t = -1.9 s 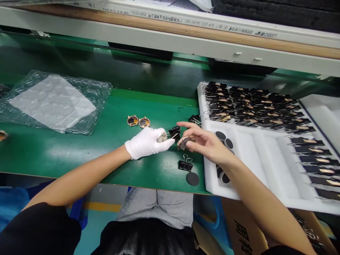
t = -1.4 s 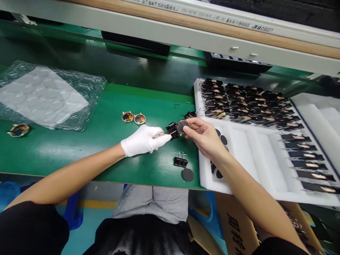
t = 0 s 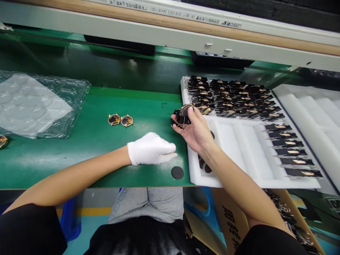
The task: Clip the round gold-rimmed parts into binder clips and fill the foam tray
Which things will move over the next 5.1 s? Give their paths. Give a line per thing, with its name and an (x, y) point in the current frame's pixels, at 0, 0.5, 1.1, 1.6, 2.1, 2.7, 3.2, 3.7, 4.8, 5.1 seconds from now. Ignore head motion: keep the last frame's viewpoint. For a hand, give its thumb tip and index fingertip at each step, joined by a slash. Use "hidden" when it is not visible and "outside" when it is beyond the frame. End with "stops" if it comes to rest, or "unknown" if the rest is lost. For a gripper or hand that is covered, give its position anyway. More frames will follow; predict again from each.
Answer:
gold-rimmed round part with black disc: (186, 110) (167, 134) (175, 129) (175, 133) (174, 130) (166, 130) (168, 133) (293, 151) (262, 124) (256, 126)
black binder clip: (183, 119) (169, 141) (183, 129) (182, 132) (182, 130) (174, 129) (175, 131) (318, 160) (270, 131) (263, 127)
black binder clip: (166, 154) (156, 134) (163, 131) (165, 134) (164, 131) (159, 130) (161, 133) (273, 146) (251, 124) (248, 126)
left hand: (174, 155)/(162, 155) (159, 129)/(155, 135) (159, 130)/(149, 137) (160, 135)/(144, 140) (158, 129)/(157, 133) (158, 129)/(156, 134) (159, 128)/(156, 135) (160, 132)/(164, 129) (161, 136)/(166, 136) (143, 124)/(141, 107)
right hand: (187, 106)/(186, 109) (163, 136)/(160, 133) (170, 130)/(171, 128) (170, 136)/(170, 132) (173, 132)/(170, 129) (182, 118)/(172, 113) (169, 135)/(166, 125) (311, 162)/(297, 150) (270, 127)/(257, 114) (213, 143)/(205, 132)

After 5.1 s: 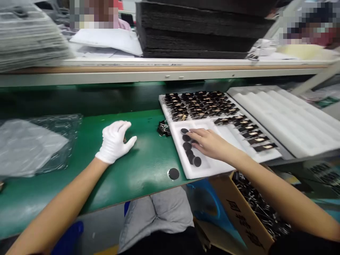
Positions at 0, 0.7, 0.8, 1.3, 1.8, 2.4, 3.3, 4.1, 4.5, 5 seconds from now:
gold-rimmed round part: (122, 141) (125, 144) (127, 145) (133, 151) (161, 115) (165, 117) (142, 153) (151, 143) (146, 132) (167, 114)
black round disc: hidden (149, 139) (138, 143) (135, 151) (162, 115) (165, 118) (145, 153) (152, 142) (147, 132) (168, 113)
black binder clip: hidden hidden hidden hidden hidden (151, 134) (142, 144) (147, 147) (143, 138) (169, 122)
left hand: (136, 140)/(131, 126) (132, 147)/(125, 136) (135, 148)/(128, 137) (144, 161)/(136, 139) (149, 129)/(147, 122) (149, 128)/(145, 134) (142, 150)/(129, 156) (144, 154)/(133, 159) (140, 146)/(141, 154) (156, 129)/(158, 122)
right hand: (195, 142)/(187, 135) (147, 144)/(145, 138) (136, 148)/(134, 141) (132, 151)/(134, 147) (161, 113)/(160, 110) (164, 114)/(163, 114) (144, 154)/(143, 152) (148, 146)/(148, 143) (146, 138)/(146, 132) (167, 112)/(168, 112)

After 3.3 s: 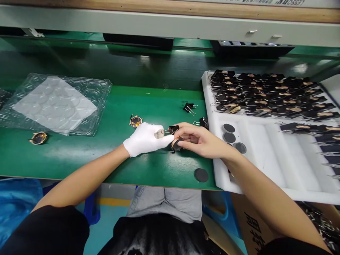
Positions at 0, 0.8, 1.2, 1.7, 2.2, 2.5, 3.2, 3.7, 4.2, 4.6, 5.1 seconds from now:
gold-rimmed round part: (177, 145) (189, 133) (187, 119) (228, 98) (190, 127) (193, 132) (196, 128) (196, 124) (198, 121) (192, 118) (333, 130)
black round disc: (178, 145) (189, 132) (187, 119) (227, 97) (189, 126) (192, 131) (195, 126) (197, 122) (200, 119) hidden hidden
black binder clip: (174, 130) (178, 136) (176, 124) (224, 111) (198, 132) (202, 132) (206, 128) (206, 125) (208, 124) (204, 118) outside
black binder clip: hidden hidden hidden hidden hidden (184, 127) (185, 126) (186, 123) (188, 121) (183, 120) (312, 129)
left hand: (172, 137)/(156, 140) (174, 143)/(159, 145) (172, 132)/(168, 141) (191, 115)/(195, 106) (186, 112)/(178, 119) (187, 122)/(179, 124) (181, 117)/(169, 131) (182, 111)/(175, 128) (184, 118)/(180, 119) (185, 118)/(181, 118) (186, 119)/(186, 118)
right hand: (178, 145)/(175, 142) (182, 135)/(181, 131) (186, 126)/(184, 118) (230, 95)/(226, 94) (187, 128)/(181, 125) (190, 135)/(184, 135) (191, 129)/(187, 124) (191, 126)/(188, 115) (192, 125)/(190, 106) (192, 123)/(188, 117) (321, 133)/(320, 128)

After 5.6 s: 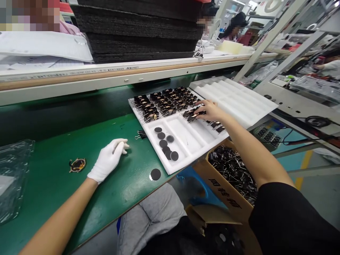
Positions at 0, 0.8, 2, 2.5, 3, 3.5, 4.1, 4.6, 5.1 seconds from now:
gold-rimmed round part: (78, 165) (78, 165) (110, 156) (114, 153) (129, 116) (129, 131) (121, 156) (123, 162) (129, 148)
black round disc: (155, 174) (155, 174) (117, 151) (117, 151) (130, 116) (128, 131) (123, 155) (125, 161) (130, 147)
black binder clip: hidden hidden hidden hidden hidden (121, 136) (119, 150) (119, 158) (124, 156)
left hand: (123, 143)/(126, 142) (115, 161)/(112, 150) (117, 156)/(113, 137) (114, 153)/(112, 141) (129, 132)/(127, 144) (119, 133)/(119, 145) (118, 155)/(108, 165) (118, 164)/(100, 170) (121, 165)/(103, 172)
right hand: (195, 117)/(193, 115) (165, 152)/(164, 148) (113, 156)/(116, 146) (113, 157)/(114, 150) (129, 118)/(128, 114) (125, 133)/(125, 129) (120, 158)/(119, 153) (121, 164)/(119, 161) (124, 151)/(124, 149)

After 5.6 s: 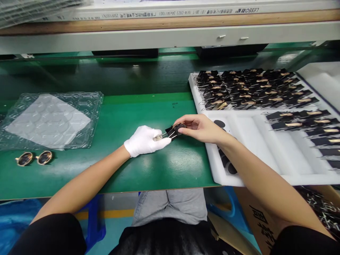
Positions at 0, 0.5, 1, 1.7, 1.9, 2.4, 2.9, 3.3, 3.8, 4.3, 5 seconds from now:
gold-rimmed round part: (179, 129) (171, 129) (168, 123) (189, 125) stops
black round disc: (179, 128) (171, 128) (179, 126) (189, 124) stops
black binder clip: (172, 132) (164, 129) (161, 124) (182, 124) stops
left hand: (169, 139)/(154, 143) (166, 129)/(157, 137) (160, 125)/(156, 130) (174, 134)/(193, 109) (228, 219)/(274, 233) outside/(320, 215) outside/(326, 213) outside/(337, 226) outside outside/(337, 212) outside
right hand: (177, 132)/(173, 128) (169, 132)/(168, 126) (165, 127)/(163, 122) outside outside outside outside outside outside outside outside

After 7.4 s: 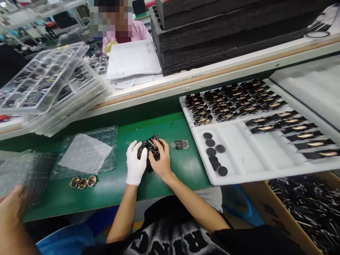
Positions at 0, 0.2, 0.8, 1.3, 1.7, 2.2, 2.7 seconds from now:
handful of black binder clips: (150, 151) (150, 154) (155, 150) (156, 144) stops
left hand: (144, 150)/(142, 144) (146, 154)/(141, 143) (149, 153)/(149, 141) unknown
right hand: (152, 152)/(154, 141) (152, 156)/(153, 144) (162, 164)/(165, 151) (229, 209)/(238, 207) outside (321, 226)/outside outside

